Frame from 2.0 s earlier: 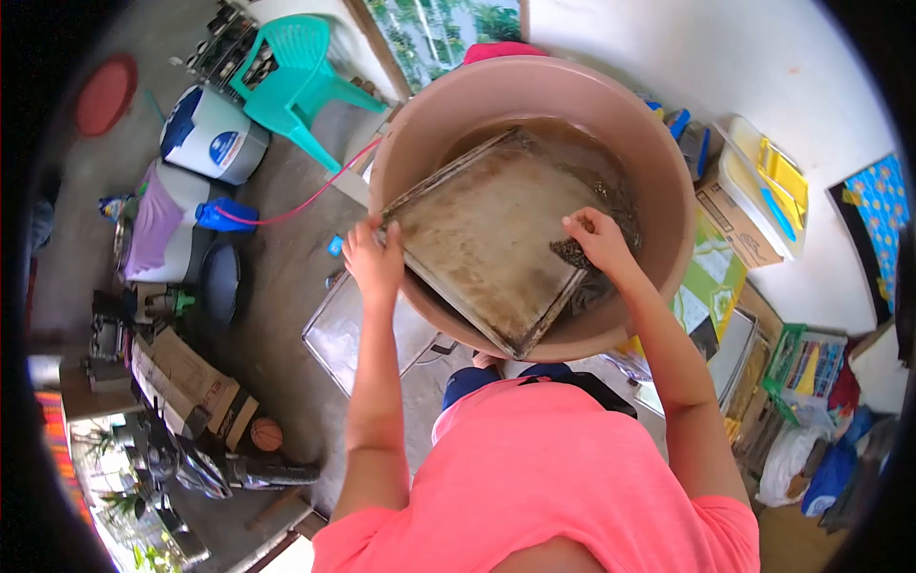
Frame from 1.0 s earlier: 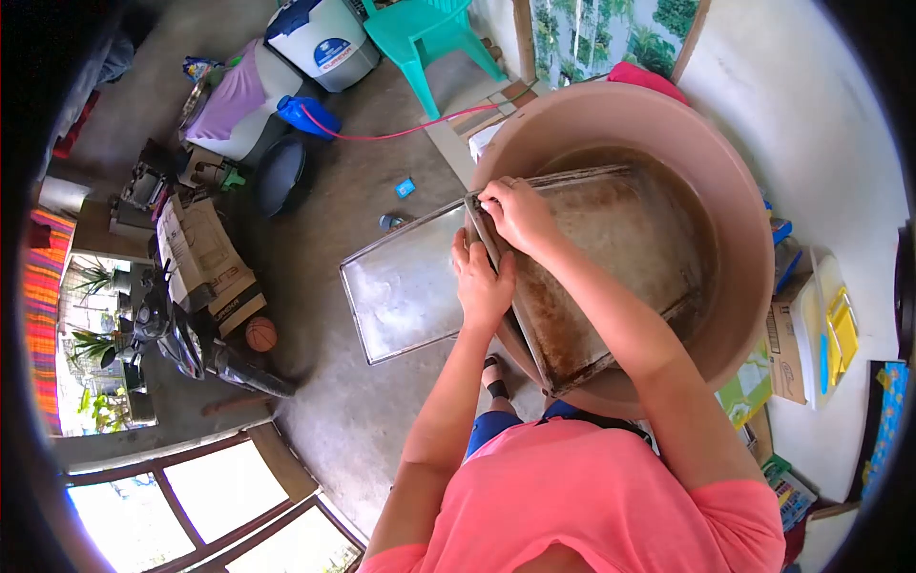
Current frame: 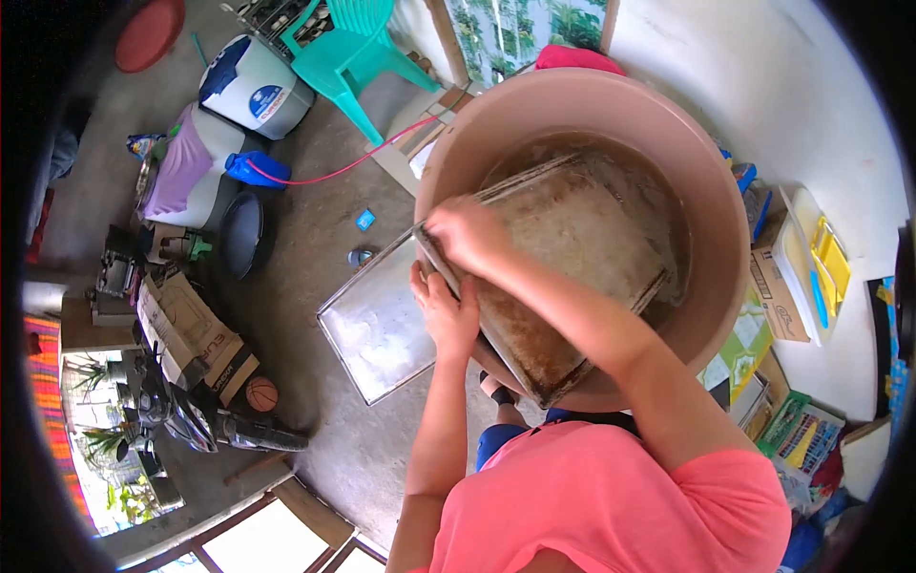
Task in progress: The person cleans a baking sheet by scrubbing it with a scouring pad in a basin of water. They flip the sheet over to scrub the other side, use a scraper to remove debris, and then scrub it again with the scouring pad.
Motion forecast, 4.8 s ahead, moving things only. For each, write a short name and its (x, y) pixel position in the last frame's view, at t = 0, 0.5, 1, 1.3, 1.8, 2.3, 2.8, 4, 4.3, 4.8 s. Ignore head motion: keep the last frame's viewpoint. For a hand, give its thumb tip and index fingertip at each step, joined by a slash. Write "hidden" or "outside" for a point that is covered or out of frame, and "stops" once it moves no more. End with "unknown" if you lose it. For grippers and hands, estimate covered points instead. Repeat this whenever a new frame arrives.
steel wool scouring pad: (437, 232) (460, 235) (515, 218) (467, 243) (485, 216) (504, 196) (463, 212) (434, 252) (486, 307) (469, 284)
left hand: (468, 280)/(443, 278) (466, 280)/(441, 268) (463, 284)/(440, 268) (464, 282)/(441, 267) (461, 281)/(441, 267) (462, 282)/(438, 267) (466, 279)/(442, 276) (445, 274)/(445, 268) stops
right hand: (460, 218)/(452, 214) (482, 218)/(476, 217) (533, 210)/(527, 206) (489, 230)/(484, 226) (501, 205)/(498, 205) (511, 194)/(506, 192) (467, 214)/(463, 213) (443, 253)/(440, 252) (484, 296)/(481, 296) (460, 272)/(463, 275)

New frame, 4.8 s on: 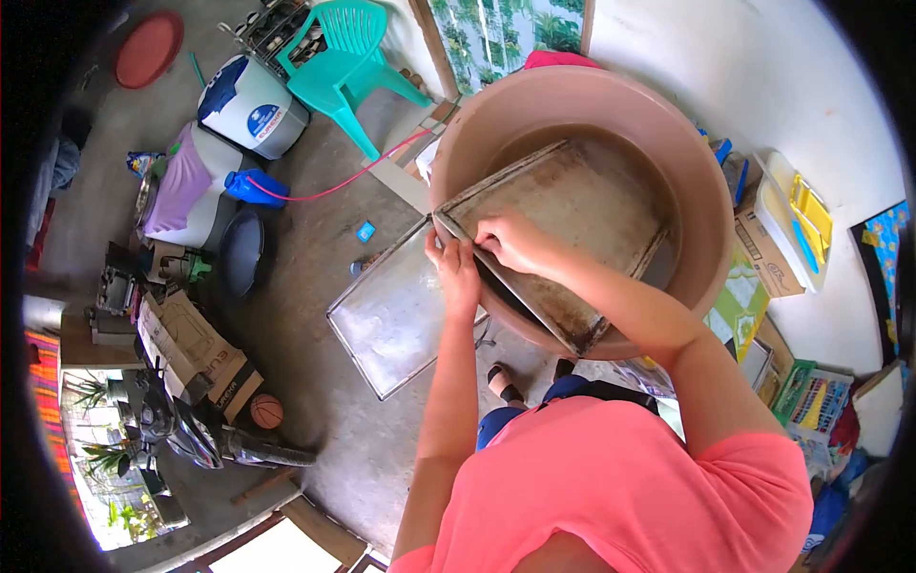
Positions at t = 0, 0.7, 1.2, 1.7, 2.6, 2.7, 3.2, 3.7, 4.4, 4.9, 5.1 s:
stained metal baking sheet: (555, 241) (553, 225) (560, 222) (549, 222) (551, 221) (545, 217) (552, 221) (551, 220) (537, 216) (530, 220) (546, 217)
steel wool scouring pad: (485, 245) (536, 321) (556, 300) (511, 310) (643, 246) (625, 261) (584, 289) (527, 288) (574, 282) (651, 231) (649, 237)
left hand: (464, 242)/(463, 237) (457, 193)/(440, 194) (463, 184)/(435, 181) (461, 184)/(436, 188) (461, 185)/(436, 184) (459, 185)/(435, 185) (460, 184)/(435, 186) (454, 180)/(429, 181) (446, 179)/(420, 180) (439, 186)/(418, 184) (440, 190)/(426, 186)
right hand: (476, 235)/(479, 237) (543, 324)/(535, 315) (554, 310)/(552, 304) (525, 313)/(519, 303) (645, 253)/(641, 248) (628, 262)/(626, 261) (574, 304)/(571, 301) (511, 309)/(511, 302) (578, 293)/(575, 289) (658, 236)/(655, 235) (653, 231)/(652, 231)

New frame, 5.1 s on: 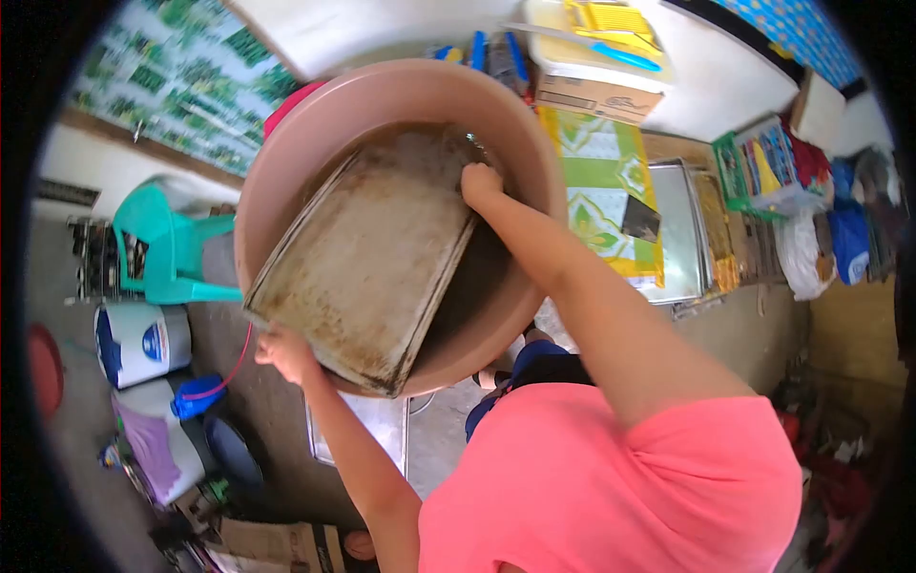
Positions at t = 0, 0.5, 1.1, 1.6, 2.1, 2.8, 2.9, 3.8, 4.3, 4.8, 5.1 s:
stained metal baking sheet: (369, 261) (367, 270) (358, 271) (353, 283) (349, 283) (360, 277) (362, 274) (357, 276) (345, 277) (338, 284) (334, 282)
steel wool scouring pad: (468, 189) (420, 313) (466, 197) (372, 386) (346, 366) (469, 247) (471, 248) (338, 324) (306, 312) (264, 300) (346, 353)
left hand: (275, 327)/(267, 331) (272, 320)/(266, 331) (274, 323)/(268, 334) (273, 322)/(265, 331) (275, 324)/(270, 334) (273, 323)/(265, 329) (277, 323)/(271, 332) (365, 368)/(345, 375) (363, 370)/(357, 379) (361, 370)/(354, 373) (360, 370)/(352, 373)
right hand: (465, 182)/(467, 181) (433, 313)/(430, 309) (471, 196)/(472, 195) (376, 380)/(370, 379) (357, 372)/(358, 371) (463, 253)/(458, 246) (463, 254)/(459, 246) (362, 324)/(341, 325) (314, 302)/(307, 306) (282, 306)/(278, 311) (345, 342)/(337, 348)

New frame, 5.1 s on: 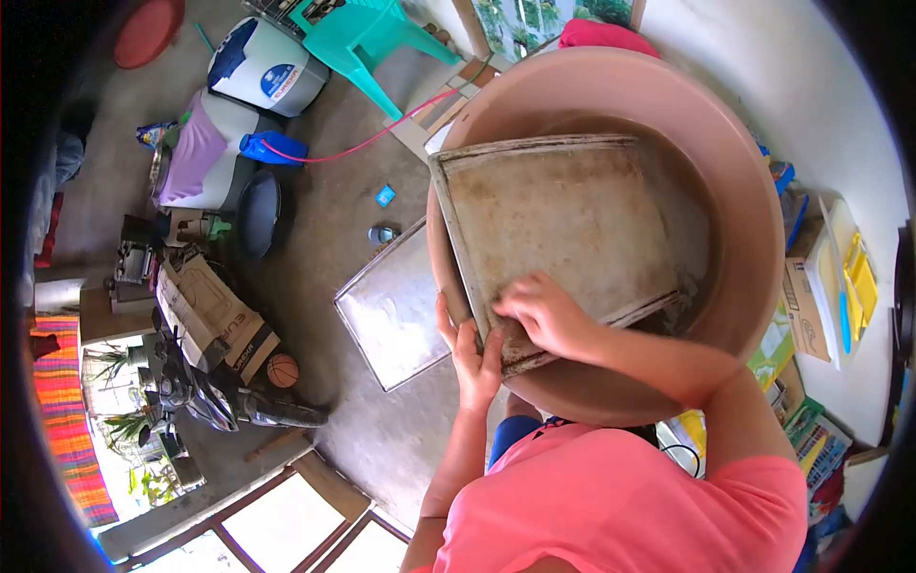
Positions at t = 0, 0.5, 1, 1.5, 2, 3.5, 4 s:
steel wool scouring pad: (502, 309) (480, 192) (565, 179) (596, 148) (634, 165) (505, 325) (507, 316)
left hand: (497, 332)/(486, 326) (498, 332)/(486, 333) (495, 335)/(490, 321) (495, 332)/(490, 325) (495, 333)/(490, 318) (467, 306)/(470, 297) (467, 303)/(472, 295)
right hand: (510, 299)/(499, 297) (509, 202)/(498, 192) (593, 182)/(585, 172) (611, 154)/(603, 142) (648, 176)/(643, 168) (513, 330)/(507, 333) (504, 328)/(501, 328)

